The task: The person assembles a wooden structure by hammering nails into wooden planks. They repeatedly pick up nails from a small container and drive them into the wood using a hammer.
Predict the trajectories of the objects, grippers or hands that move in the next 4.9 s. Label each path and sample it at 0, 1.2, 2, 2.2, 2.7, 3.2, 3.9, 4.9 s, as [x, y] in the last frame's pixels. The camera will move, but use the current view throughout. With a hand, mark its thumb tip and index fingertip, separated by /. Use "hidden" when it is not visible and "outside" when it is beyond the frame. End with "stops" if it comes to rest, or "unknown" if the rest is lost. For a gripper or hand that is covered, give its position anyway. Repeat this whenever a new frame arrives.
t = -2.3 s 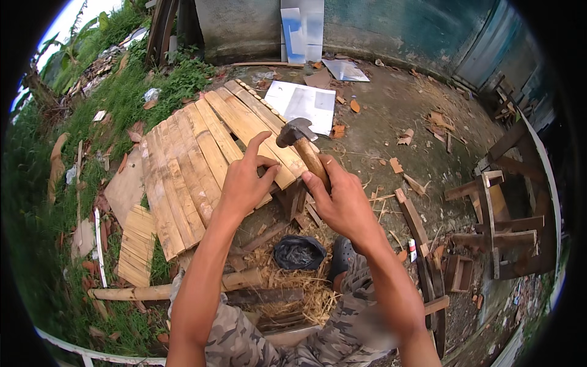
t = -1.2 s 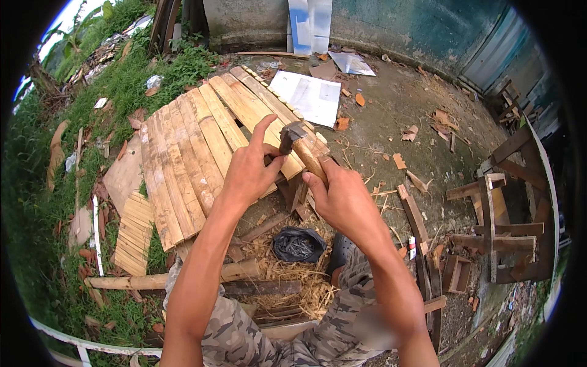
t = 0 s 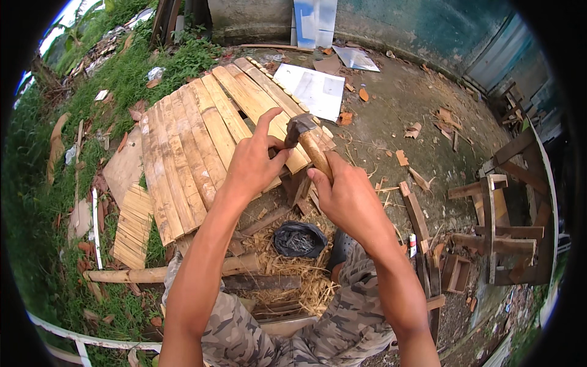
claw hammer with wooden handle: [315, 154] [338, 150] [341, 162] [339, 153] [327, 136] [344, 119] [328, 142] [350, 137]
left hand: [288, 154]/[277, 112] [275, 128]/[270, 108] [287, 110]/[259, 90] [287, 110]/[262, 88] [291, 111]/[266, 88] [292, 109]/[268, 88] unknown
right hand: [315, 166]/[324, 158] [335, 163]/[342, 159] [340, 177]/[346, 173] [337, 169]/[348, 165] [328, 153]/[340, 146] [339, 135]/[350, 130] [326, 157]/[338, 151] [334, 147]/[344, 146]

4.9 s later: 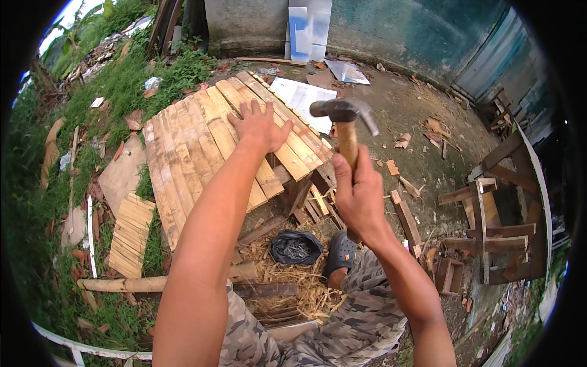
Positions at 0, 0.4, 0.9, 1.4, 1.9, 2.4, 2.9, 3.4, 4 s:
claw hammer with wooden handle: [348, 147] [318, 167] [336, 166] [342, 161] [334, 164] [351, 174] [349, 179] [345, 181] [346, 187]
left hand: [290, 121]/[267, 101] [290, 122]/[266, 102] [284, 117]/[257, 99] [266, 142]/[233, 125] [240, 110]/[223, 97] [224, 97]/[213, 95] [214, 88]/[206, 90] [210, 81]/[202, 89] [208, 84]/[197, 94]
right hand: [335, 156]/[342, 155] [318, 165]/[328, 169] [329, 175]/[335, 185] [338, 168]/[341, 178] [330, 171]/[334, 178] [348, 182]/[354, 194] [345, 188]/[352, 196] [342, 193]/[352, 201] [345, 198]/[355, 204]

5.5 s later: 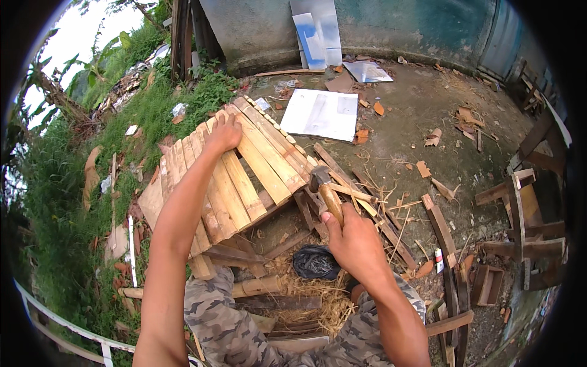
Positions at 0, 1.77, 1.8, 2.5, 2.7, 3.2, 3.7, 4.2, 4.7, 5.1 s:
claw hammer with wooden handle: [332, 202] [345, 178] [345, 178] [347, 180] [346, 179] [342, 179] [342, 178] [342, 173] [310, 153] [285, 147]
small metal nail: hidden hidden hidden hidden hidden hidden hidden [294, 258] [216, 206] [230, 124]
left hand: [238, 123]/[230, 113] [310, 274]/[311, 271] [310, 273]/[312, 271] [309, 262]/[311, 252] [309, 263]/[311, 251] [309, 262]/[310, 258] [307, 259]/[307, 258] [295, 255]/[295, 254] [218, 207]/[217, 205] [234, 124]/[232, 124]
right hand: [327, 217]/[341, 223] [326, 185]/[342, 188] [326, 187]/[342, 190] [328, 192]/[345, 194] [327, 192]/[346, 196] [322, 191]/[341, 200] [320, 189]/[341, 195] [326, 190]/[345, 185] [304, 164]/[317, 158] [284, 163]/[298, 158]

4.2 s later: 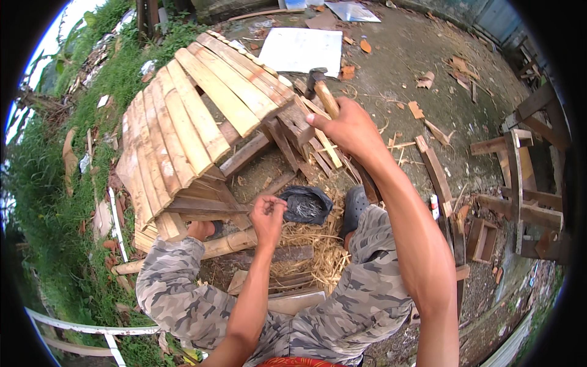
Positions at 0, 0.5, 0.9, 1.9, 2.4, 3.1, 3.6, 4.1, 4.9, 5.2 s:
claw hammer with wooden handle: [327, 101] [286, 75] [255, 72] [261, 75] [270, 75] [253, 55] [221, 44] [207, 34] stops
small metal nail: [278, 205] [173, 151] [191, 60] [194, 71] [196, 72] [206, 66] [211, 63] stops
left hand: [279, 202]/[278, 200] [174, 152]/[174, 150] [195, 59]/[194, 60] [198, 70]/[198, 70] [202, 69]/[199, 69] [210, 66]/[208, 66] [213, 64]/[211, 63] stops
right hand: [309, 120]/[332, 116] [279, 87]/[296, 81] [254, 90]/[272, 83] [262, 95]/[277, 88] [267, 91]/[282, 81] [250, 67]/[270, 61] [219, 55]/[237, 47] [204, 50]/[222, 41] [209, 53]/[229, 42] [206, 48]/[226, 36]

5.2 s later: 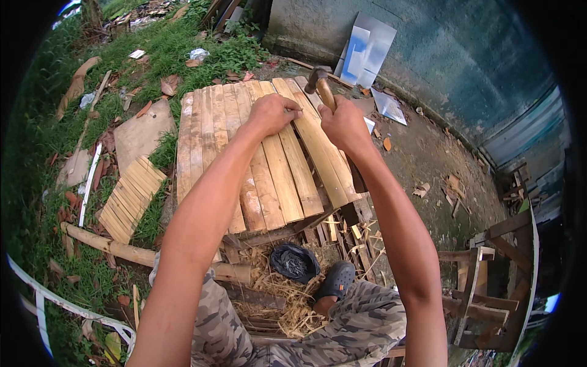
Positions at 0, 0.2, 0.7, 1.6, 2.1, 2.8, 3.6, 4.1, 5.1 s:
claw hammer with wooden handle: [327, 95] [329, 95] [332, 96] [333, 109] [339, 85] [330, 102] [346, 86] [324, 102] [319, 100]
left hand: [299, 116]/[294, 111] [301, 115]/[297, 109] [299, 115]/[295, 110] [300, 98]/[276, 80] unknown
right hand: [320, 105]/[334, 104] [322, 107]/[333, 107] [320, 106]/[331, 108] [327, 119]/[335, 123] [331, 94]/[339, 95] [323, 108]/[333, 115] [335, 91]/[343, 100] [318, 111]/[329, 122] [321, 119]/[324, 117]

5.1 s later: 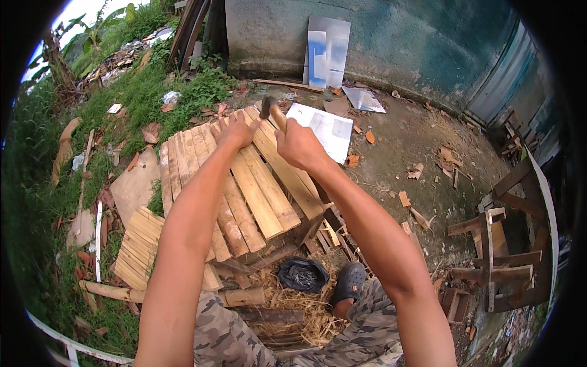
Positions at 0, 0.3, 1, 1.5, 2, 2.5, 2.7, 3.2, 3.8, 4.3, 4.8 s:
claw hammer with wooden handle: [280, 119] [278, 132] [355, 189] [347, 195] [357, 203] [385, 222] [389, 222] [385, 224] [386, 224] [378, 226] [377, 242]
right hand: [285, 137]/[290, 134] [282, 144]/[288, 146] [349, 196]/[352, 202] [340, 206]/[346, 209] [350, 213]/[355, 217] [378, 231]/[383, 236] [381, 231]/[385, 235] [379, 232]/[383, 237] [378, 233]/[381, 236] [370, 237]/[375, 234] [375, 251]/[384, 249]

